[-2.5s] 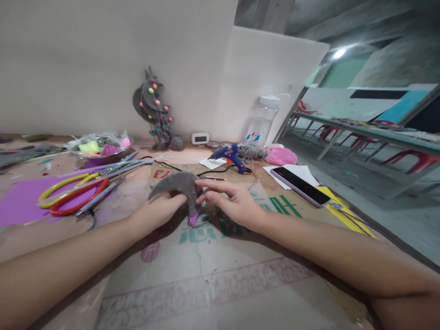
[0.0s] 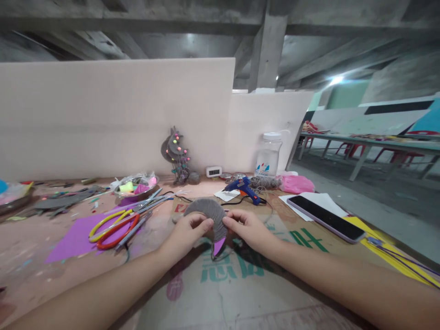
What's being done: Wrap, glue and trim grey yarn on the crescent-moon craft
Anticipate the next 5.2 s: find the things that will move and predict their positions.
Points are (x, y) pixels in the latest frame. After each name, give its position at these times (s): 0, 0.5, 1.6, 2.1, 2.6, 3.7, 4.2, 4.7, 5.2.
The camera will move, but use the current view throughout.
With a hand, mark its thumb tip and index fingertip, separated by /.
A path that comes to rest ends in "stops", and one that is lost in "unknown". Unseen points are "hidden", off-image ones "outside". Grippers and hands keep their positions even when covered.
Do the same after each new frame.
left hand: (214, 219)/(211, 230) (212, 218)/(208, 235) (212, 221)/(211, 234) (210, 223)/(209, 236) (212, 223)/(211, 232) (210, 221)/(210, 231) (205, 216)/(206, 226) (211, 221)/(209, 226) (214, 228)/(213, 238)

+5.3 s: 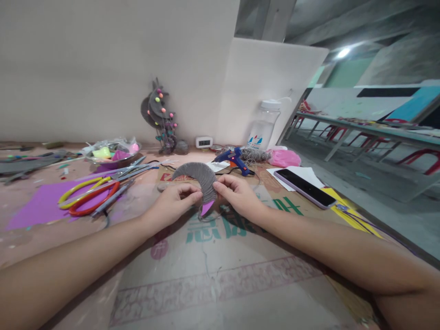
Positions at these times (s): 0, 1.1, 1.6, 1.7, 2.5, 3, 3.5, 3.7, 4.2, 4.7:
grey yarn-wrapped crescent moon: (201, 171) (189, 170) (192, 173) (192, 173) (202, 169) (201, 169) (203, 168) (202, 168) (192, 174) (186, 171)
left hand: (202, 194)/(201, 204) (197, 182)/(191, 193) (200, 188)/(195, 200) (200, 188)/(195, 200) (206, 199)/(203, 208) (206, 197)/(203, 207) (200, 189)/(197, 206) (199, 186)/(199, 195) (201, 188)/(196, 197) (196, 181)/(192, 192)
right hand: (214, 184)/(215, 191) (208, 194)/(205, 195) (206, 199)/(210, 205) (206, 198)/(212, 206) (212, 185)/(217, 193) (212, 185)/(215, 194) (212, 185)/(218, 195) (211, 184)/(217, 195) (211, 186)/(214, 196) (242, 160)/(247, 153)

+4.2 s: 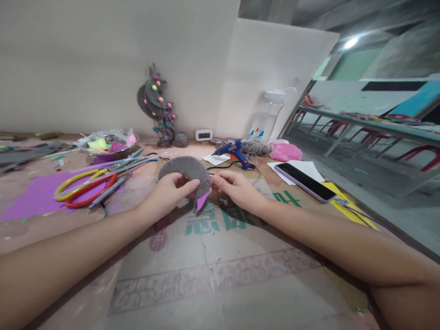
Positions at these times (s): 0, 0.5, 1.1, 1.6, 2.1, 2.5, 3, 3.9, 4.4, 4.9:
grey yarn-wrapped crescent moon: (191, 166) (185, 163) (184, 163) (177, 162) stops
blue hot glue gun: (234, 148) (236, 147) (245, 141) (235, 182) (230, 193) (229, 194) (229, 193) (233, 187) (233, 185) (239, 160)
left hand: (200, 181)/(196, 190) (195, 174)/(192, 185) (194, 173)/(191, 186) (189, 170)/(187, 186) (189, 171)/(189, 187) (190, 171)/(189, 187) (190, 171)/(189, 186) stops
right hand: (211, 178)/(214, 189) (243, 153)/(248, 145) (239, 150)/(241, 151) (228, 193)/(232, 192) (222, 205)/(230, 200) (221, 205)/(230, 201) (222, 205)/(231, 200) (224, 198)/(231, 192) (226, 194)/(231, 190) (234, 168)/(235, 172)

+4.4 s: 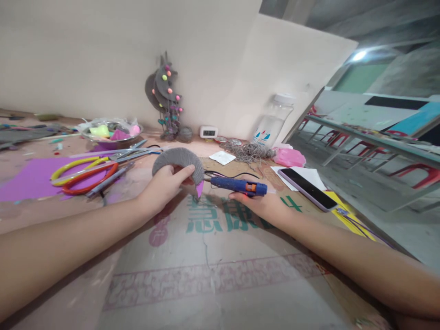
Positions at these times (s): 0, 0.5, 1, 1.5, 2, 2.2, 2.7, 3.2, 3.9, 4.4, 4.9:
blue hot glue gun: (239, 185) (248, 161) (238, 148) (242, 148) stops
grey yarn strand: hidden hidden hidden (204, 192) (201, 198) (219, 173) (223, 165) (212, 190) (207, 181) stops
left hand: (198, 166)/(196, 177) (197, 166)/(195, 180) (197, 164)/(195, 179) (193, 160)/(192, 179) (200, 167)/(195, 184) (200, 169)/(195, 184) (197, 166)/(195, 182) (197, 165)/(194, 184) (186, 159)/(188, 173) (188, 160)/(189, 175) unknown
right hand: (230, 194)/(235, 190) (241, 168)/(240, 172) (234, 153)/(238, 154) (222, 188)/(218, 179) (212, 200)/(205, 202) (227, 174)/(221, 176) (245, 163)/(239, 165) (220, 190)/(218, 186) (215, 209)/(197, 202) (234, 199)/(216, 199) (223, 213)/(206, 204)

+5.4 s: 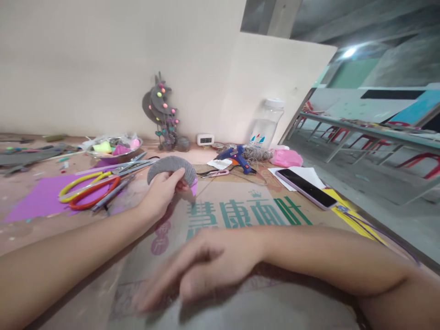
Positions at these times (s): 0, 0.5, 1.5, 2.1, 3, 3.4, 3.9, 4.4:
grey yarn-wrapped crescent moon: (176, 164) (179, 166) (186, 171) stops
left hand: (184, 169)/(187, 185) (187, 170)/(189, 187) (196, 179)/(193, 194) (199, 181)/(196, 194) stops
right hand: (178, 291)/(149, 299) (196, 258)/(194, 270) (211, 187)/(212, 192) (212, 186)/(214, 190) (207, 196)/(202, 197) (210, 191)/(209, 196) (210, 188)/(210, 194) (211, 187)/(211, 192)

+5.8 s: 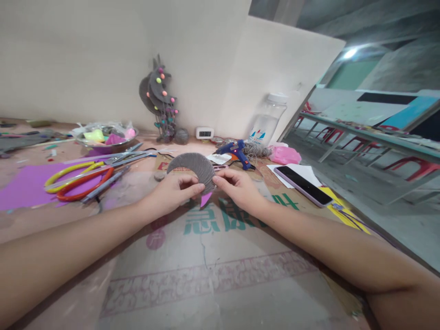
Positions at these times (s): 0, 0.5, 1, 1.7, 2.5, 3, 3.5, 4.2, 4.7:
grey yarn-wrapped crescent moon: (197, 162) (193, 161) (188, 157) (188, 158) (183, 154) stops
blue hot glue gun: (236, 148) (236, 148) (236, 148) (238, 148) (240, 156) (240, 175) (238, 178) stops
left hand: (205, 185)/(198, 198) (201, 177)/(195, 191) (196, 172)/(190, 185) (197, 172)/(191, 186) (192, 168)/(187, 180) stops
right hand: (214, 178)/(213, 186) (213, 179)/(206, 177) (210, 184)/(213, 189) (245, 152)/(251, 145) (233, 162)/(231, 163) (230, 184)/(234, 183) (228, 186)/(231, 181) (227, 187)/(226, 180) (226, 187)/(225, 178)

